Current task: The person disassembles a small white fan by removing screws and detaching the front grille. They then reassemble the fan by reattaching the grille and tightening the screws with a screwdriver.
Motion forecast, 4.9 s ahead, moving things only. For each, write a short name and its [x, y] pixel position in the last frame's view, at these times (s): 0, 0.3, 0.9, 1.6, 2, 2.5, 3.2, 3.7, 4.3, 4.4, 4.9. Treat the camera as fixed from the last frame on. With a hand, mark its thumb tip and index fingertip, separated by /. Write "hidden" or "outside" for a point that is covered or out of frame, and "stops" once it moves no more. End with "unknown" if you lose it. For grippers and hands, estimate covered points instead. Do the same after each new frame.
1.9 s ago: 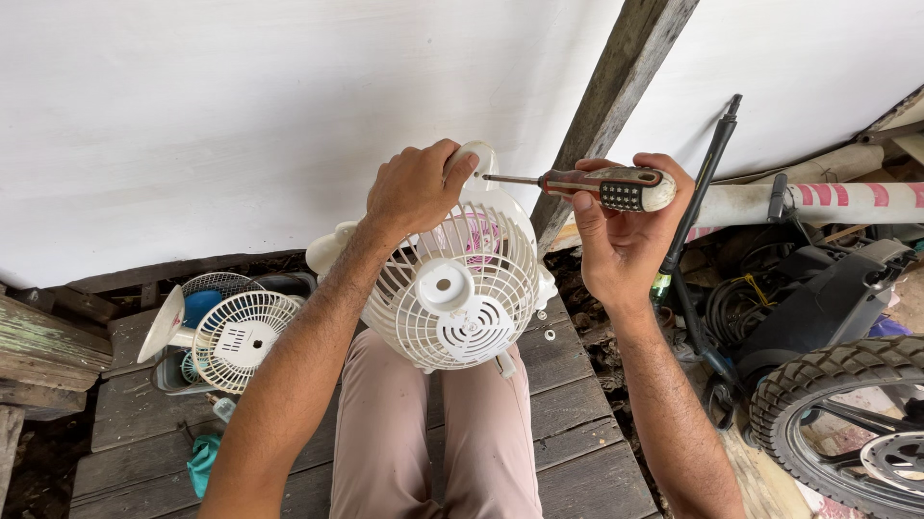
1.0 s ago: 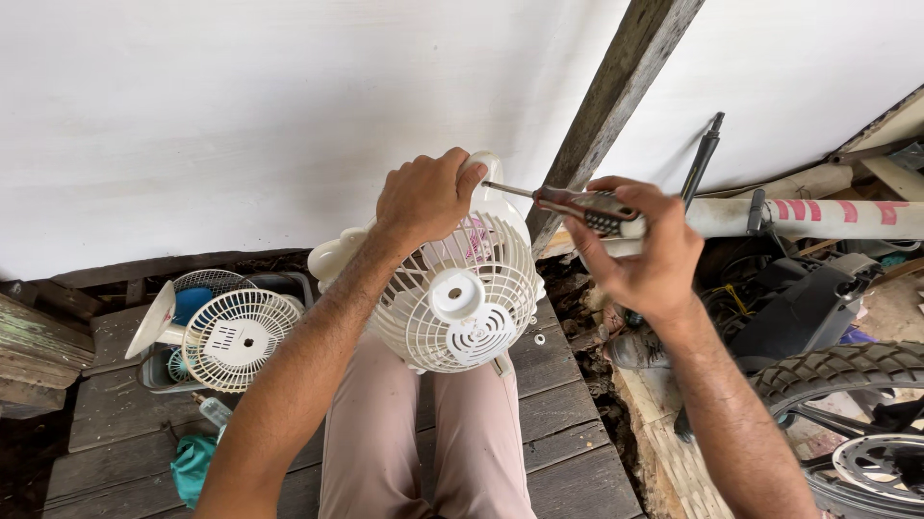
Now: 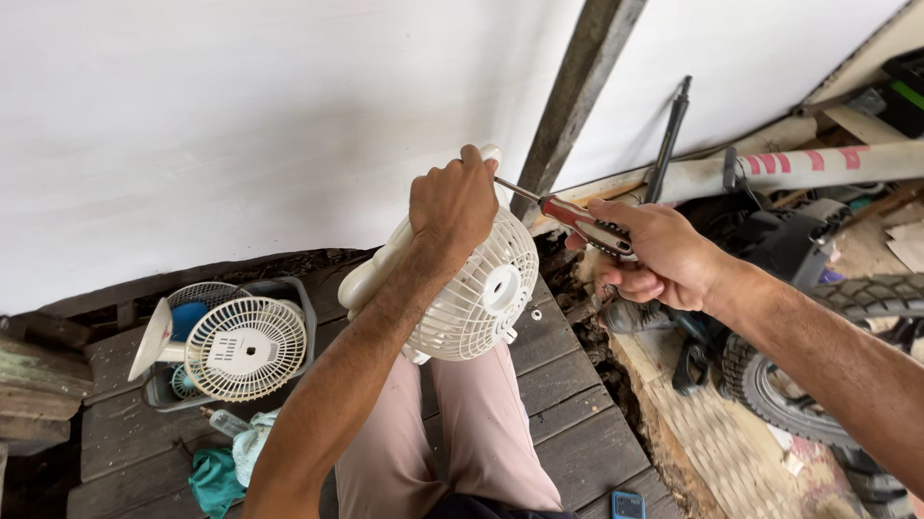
white plastic fan housing with grille: [455, 280] [455, 278] [452, 280] [453, 277] [451, 274] [475, 289] [463, 308] [472, 315] [473, 318] [470, 318] [458, 320]
screwdriver with stars-and-stripes handle: [567, 215] [558, 227] [552, 223] [557, 212] [552, 203] [610, 265] [583, 269] [576, 262] [595, 276] [588, 279] [569, 265]
left hand: [493, 166]/[471, 182] [486, 172]/[461, 178] [480, 176]/[455, 182] [477, 168]/[452, 178] [475, 164]/[450, 172] [535, 194]/[508, 185] [538, 216]/[520, 221] [538, 222]/[521, 226] [548, 221]/[531, 224] [553, 217]/[530, 225] [519, 191]/[515, 223]
right hand: [606, 205]/[580, 252] [577, 238]/[576, 269] [574, 227]/[569, 260] [568, 230]/[571, 224] [593, 209]/[581, 186] [621, 270]/[591, 231] [593, 277]/[564, 252] [583, 285]/[567, 251] [610, 281]/[582, 257] [614, 287]/[577, 265] [572, 282]/[572, 251]

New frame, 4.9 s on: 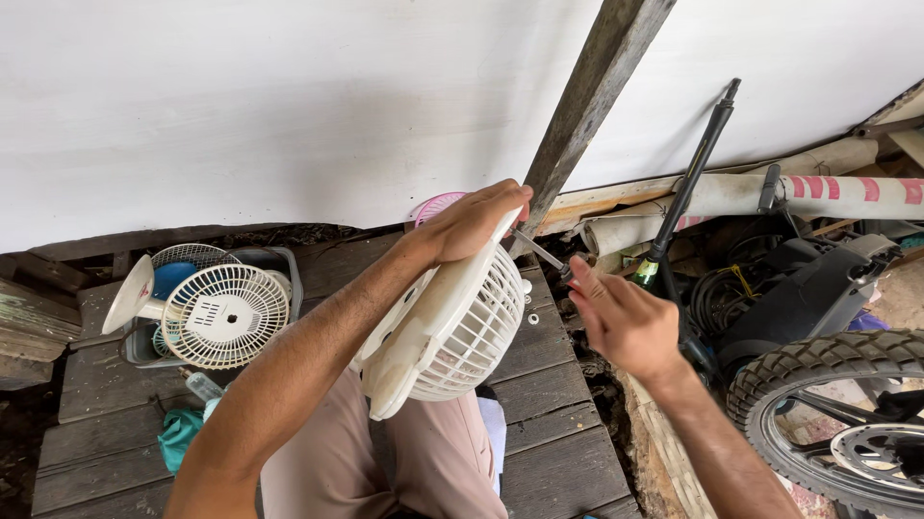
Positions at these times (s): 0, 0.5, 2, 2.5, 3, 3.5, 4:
white plastic fan housing with grille: [448, 317] [447, 318] [437, 310] [439, 304] [433, 302] [425, 298] [415, 294]
screwdriver with stars-and-stripes handle: [570, 275] [575, 292] [564, 270] [573, 260] [571, 257] [562, 254] [544, 253]
left hand: [524, 192]/[520, 225] [522, 197]/[523, 206] [498, 179]/[510, 197] [496, 170]/[510, 188] [488, 168]/[503, 185] [470, 160]/[489, 182] [443, 149]/[473, 172]
right hand: [571, 293]/[575, 261] [595, 289]/[558, 298] [577, 289]/[597, 254] [599, 275]/[605, 274] [577, 284]/[615, 246] [581, 287]/[627, 254] [565, 285]/[602, 237]

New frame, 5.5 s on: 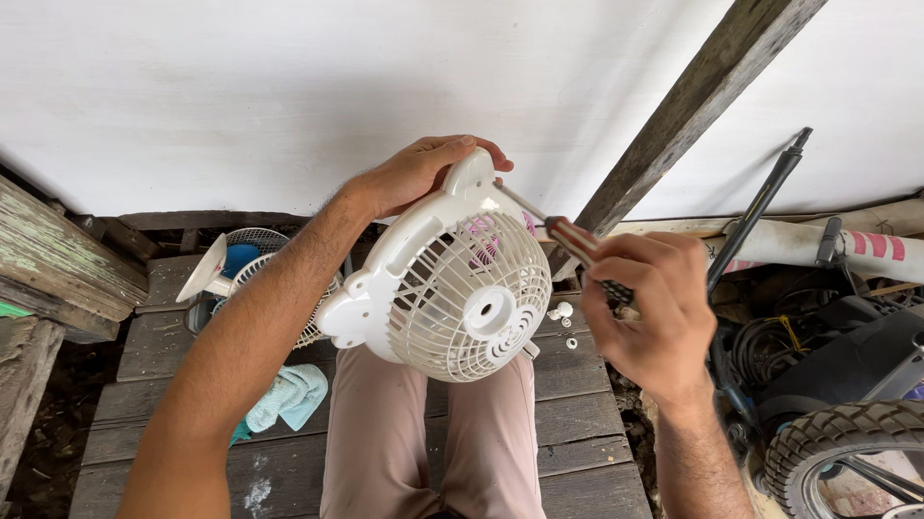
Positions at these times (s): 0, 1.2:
white plastic fan housing with grille: [448, 280] [395, 292]
screwdriver with stars-and-stripes handle: [570, 238] [540, 216]
left hand: [470, 138]/[500, 157] [300, 176]/[335, 176]
right hand: [591, 271]/[598, 271] [547, 246]/[555, 223]

